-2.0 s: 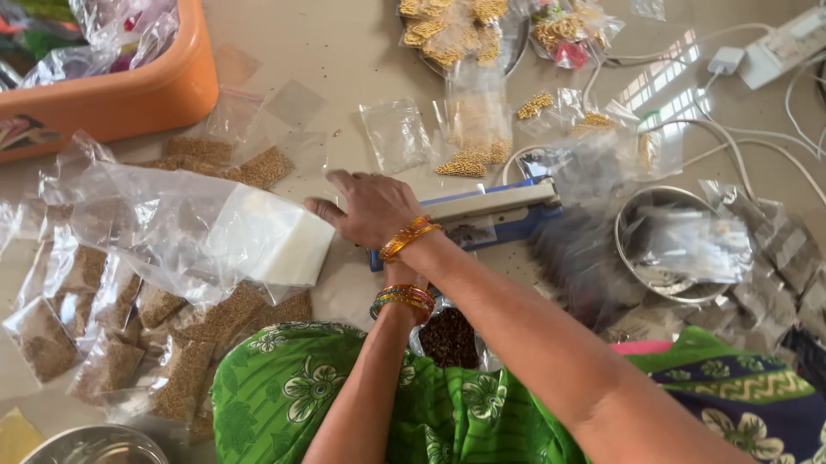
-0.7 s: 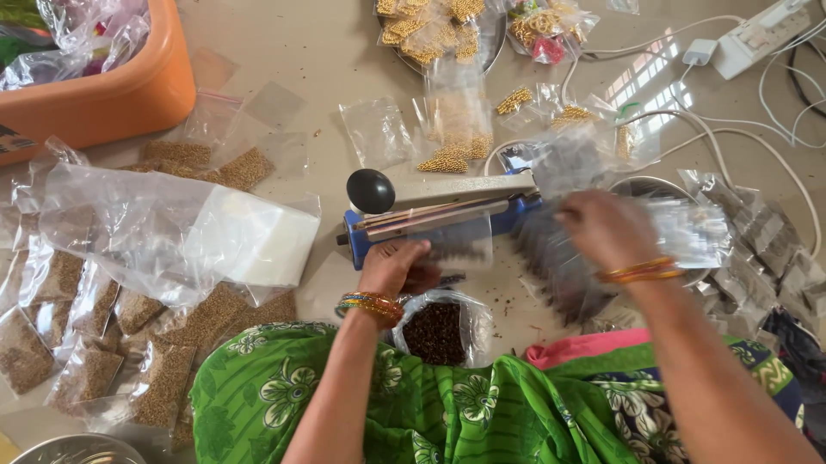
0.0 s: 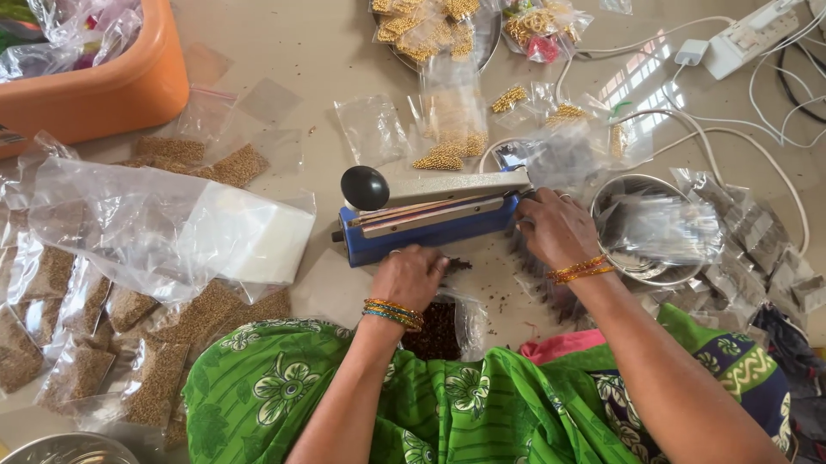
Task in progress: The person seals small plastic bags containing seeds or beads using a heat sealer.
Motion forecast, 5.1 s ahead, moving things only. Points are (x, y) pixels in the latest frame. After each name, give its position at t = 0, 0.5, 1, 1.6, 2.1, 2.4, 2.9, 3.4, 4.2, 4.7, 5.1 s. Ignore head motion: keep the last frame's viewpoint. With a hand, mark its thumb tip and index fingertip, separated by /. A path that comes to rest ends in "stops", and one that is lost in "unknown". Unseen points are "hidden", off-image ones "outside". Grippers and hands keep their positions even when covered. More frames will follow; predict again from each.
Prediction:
heat sealer lever with black knob: (436, 188) (436, 188) (436, 188) (436, 188) (436, 188) (433, 206) (435, 200) (432, 202) (426, 188) stops
small clear bag of dark seeds: hidden (545, 252) (470, 260) (436, 245) (425, 250) (438, 239) (444, 234) (441, 236) (434, 238) (429, 266) hidden
small clear bag of dark seeds: hidden hidden hidden hidden hidden hidden hidden hidden hidden (532, 248) (453, 253)
left hand: (445, 259)/(435, 262) (436, 253)/(430, 255) (459, 267)/(459, 257) (411, 230)/(414, 248) (417, 231)/(422, 244) (400, 230)/(406, 229) (394, 230)/(407, 232) (404, 230)/(404, 231) (417, 226)/(423, 235) (407, 237)/(390, 233) (448, 255)/(449, 244)
right hand: (524, 226)/(522, 216) (526, 229)/(519, 229) (463, 249)/(463, 239) (457, 236)/(463, 242) (415, 206)/(431, 181) (268, 229)/(289, 185) (269, 223)/(310, 193) (351, 237)/(358, 167) (477, 229)/(483, 230) (510, 216)/(512, 211) (450, 237)/(457, 228)

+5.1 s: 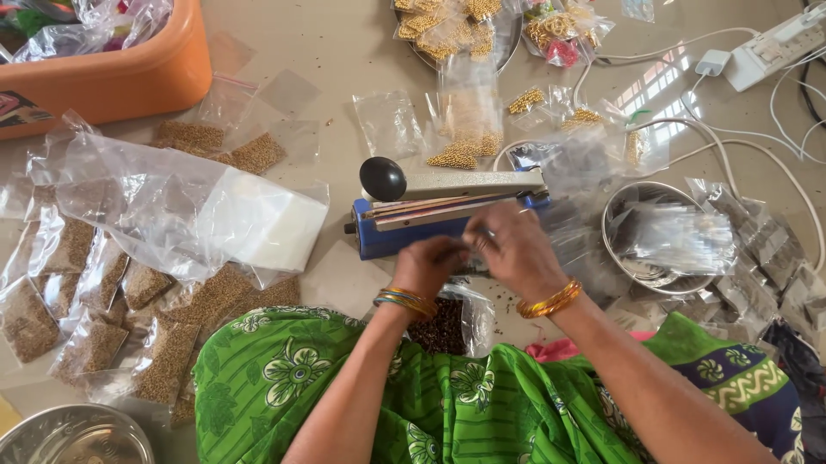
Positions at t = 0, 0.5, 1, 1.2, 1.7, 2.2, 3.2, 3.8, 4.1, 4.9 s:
heat sealer lever with black knob: (452, 182) (452, 182) (452, 182) (449, 202) (446, 206) (444, 210) (447, 191) stops
small clear bag of dark seeds: (467, 255) (443, 245) (451, 247) (467, 234) (450, 240) (455, 235) (442, 239) (456, 272) (456, 272) hidden
small clear bag of dark seeds: hidden hidden hidden hidden hidden hidden hidden hidden (539, 257) (448, 247)
left hand: (461, 257)/(462, 246) (425, 227)/(421, 234) (428, 229)/(433, 245) (428, 235)/(431, 242) (390, 232)/(413, 233) (416, 240)/(406, 230) (426, 239)/(427, 247) (447, 254)/(441, 249) (448, 270)/(442, 263) (430, 231)/(436, 234)
right hand: (467, 239)/(474, 230) (467, 235)/(476, 239) (474, 200)/(486, 204) (333, 224)/(349, 184) (311, 233)/(344, 226) (307, 219)/(323, 177) (516, 228)/(523, 226) (524, 223)/(521, 222) (517, 222)/(513, 224) (471, 237)/(475, 244)

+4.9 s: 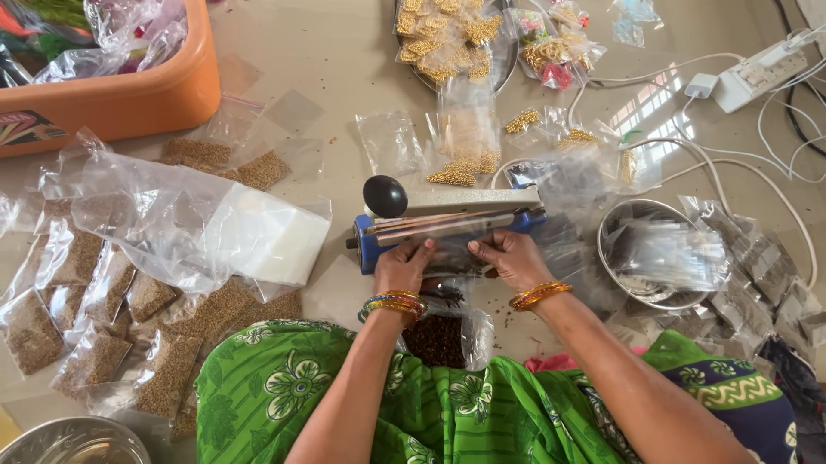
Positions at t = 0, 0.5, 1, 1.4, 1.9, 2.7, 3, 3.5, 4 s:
heat sealer lever with black knob: (452, 200) (452, 200) (450, 219) (447, 214) (446, 220) (448, 200) stops
small clear bag of dark seeds: (448, 255) (452, 253) (456, 247) (455, 244) (453, 247) (448, 253) (453, 285) (453, 285) hidden
small clear bag of dark seeds: hidden hidden hidden hidden hidden hidden hidden (546, 264) (459, 274)
left hand: (431, 239)/(437, 243) (430, 247)/(432, 258) (408, 239)/(413, 233) (418, 243)/(428, 247) (394, 240)/(410, 226) (425, 242)/(429, 250) (422, 258)/(407, 246) (457, 278)/(453, 274) (477, 284)/(472, 269)
right hand: (471, 245)/(474, 252) (476, 230)/(481, 235) (299, 238)/(303, 184) (303, 235)/(332, 207) (349, 251)/(355, 186) (518, 237)/(527, 237) (535, 245)/(535, 236) (530, 250)/(527, 236) (478, 270)/(473, 260)

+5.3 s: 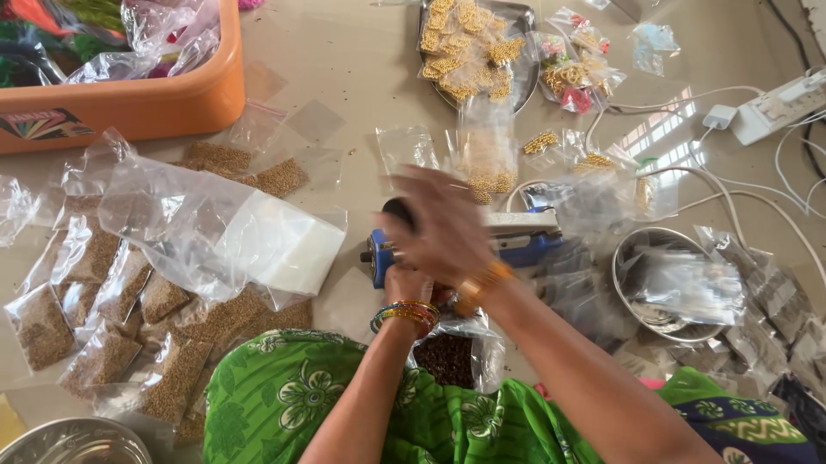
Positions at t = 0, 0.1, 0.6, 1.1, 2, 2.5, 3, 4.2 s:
small clear bag of dark seeds: (445, 281) (476, 258) (472, 251) (467, 262) (455, 289) (463, 307) stops
stack of clear bags of dark seeds: (583, 303) (583, 303) (583, 303) (583, 303) (583, 303) (582, 314) (568, 332) (525, 294)
left hand: (439, 258)/(440, 264) (431, 251)/(438, 254) (410, 248)/(431, 249) (429, 253)/(426, 252) (422, 258)/(418, 258) (445, 264)/(436, 255) (444, 262)/(442, 254) (468, 272)/(469, 268)
right hand: (381, 219)/(390, 176) (334, 228)/(342, 175) (330, 227)/(358, 211) (389, 252)/(406, 191) (574, 263)/(580, 259) (628, 354)/(581, 280) (585, 323)/(587, 316) (494, 249)/(505, 228)

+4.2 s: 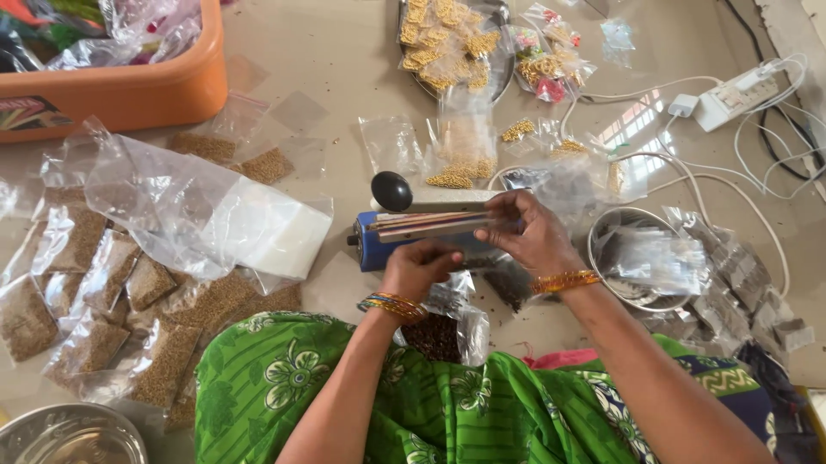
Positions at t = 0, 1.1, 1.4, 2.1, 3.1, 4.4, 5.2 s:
heat sealer lever with black knob: (454, 197) (454, 197) (459, 214) (456, 212) (460, 199) stops
small clear bag of dark seeds: (458, 249) (437, 254) (458, 250) (459, 245) (453, 250) (447, 289) hidden
small clear bag of dark seeds: hidden hidden hidden hidden (511, 272) (444, 251) (459, 252)
left hand: (456, 257)/(457, 253) (424, 237)/(426, 252) (396, 237)/(403, 235) (410, 253)/(409, 256) (435, 237)/(436, 246) (427, 233)/(427, 242) (434, 246)/(434, 259)
right hand: (481, 232)/(491, 213) (426, 206)/(440, 186) (312, 220)/(318, 172) (318, 202)/(342, 175) (516, 248)/(522, 244) (465, 249)/(466, 246) (502, 223)/(499, 241)

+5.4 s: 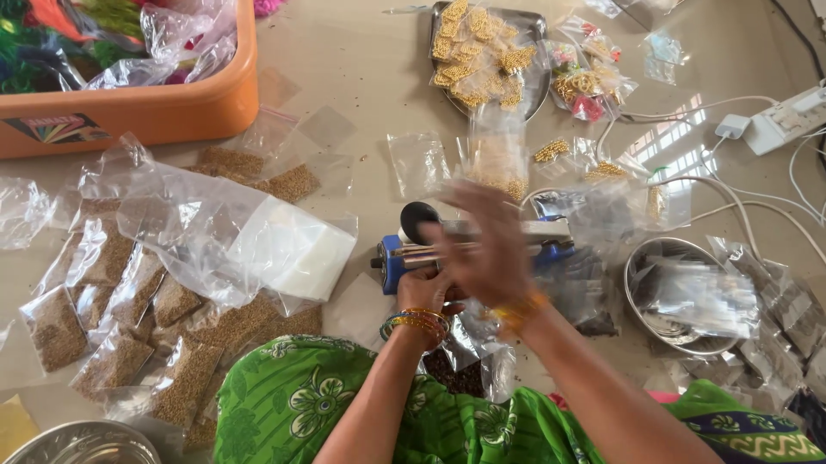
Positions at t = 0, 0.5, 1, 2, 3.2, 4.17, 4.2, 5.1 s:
heat sealer lever with black knob: (485, 229) (475, 235) (472, 241) (484, 225) (484, 225) (484, 225) (484, 225) (478, 238)
small clear bag of dark seeds: (481, 270) (480, 266) (480, 265) (446, 271) hidden hidden hidden hidden
small clear bag of dark seeds: hidden hidden hidden hidden (495, 294) (482, 273) (485, 274) (480, 268)
left hand: (458, 262)/(459, 273) (421, 260)/(443, 259) (437, 258)/(437, 242) (417, 240)/(431, 277) (503, 306)/(499, 281) (456, 264)/(455, 278) (456, 263)/(457, 277) (411, 258)/(439, 261)
right hand: (431, 227)/(444, 199) (341, 250)/(363, 239) (332, 241)/(350, 204) (447, 281)/(443, 244) (516, 298)/(523, 289) (511, 244)/(516, 253) (518, 241)/(521, 252) (322, 248)/(353, 218)

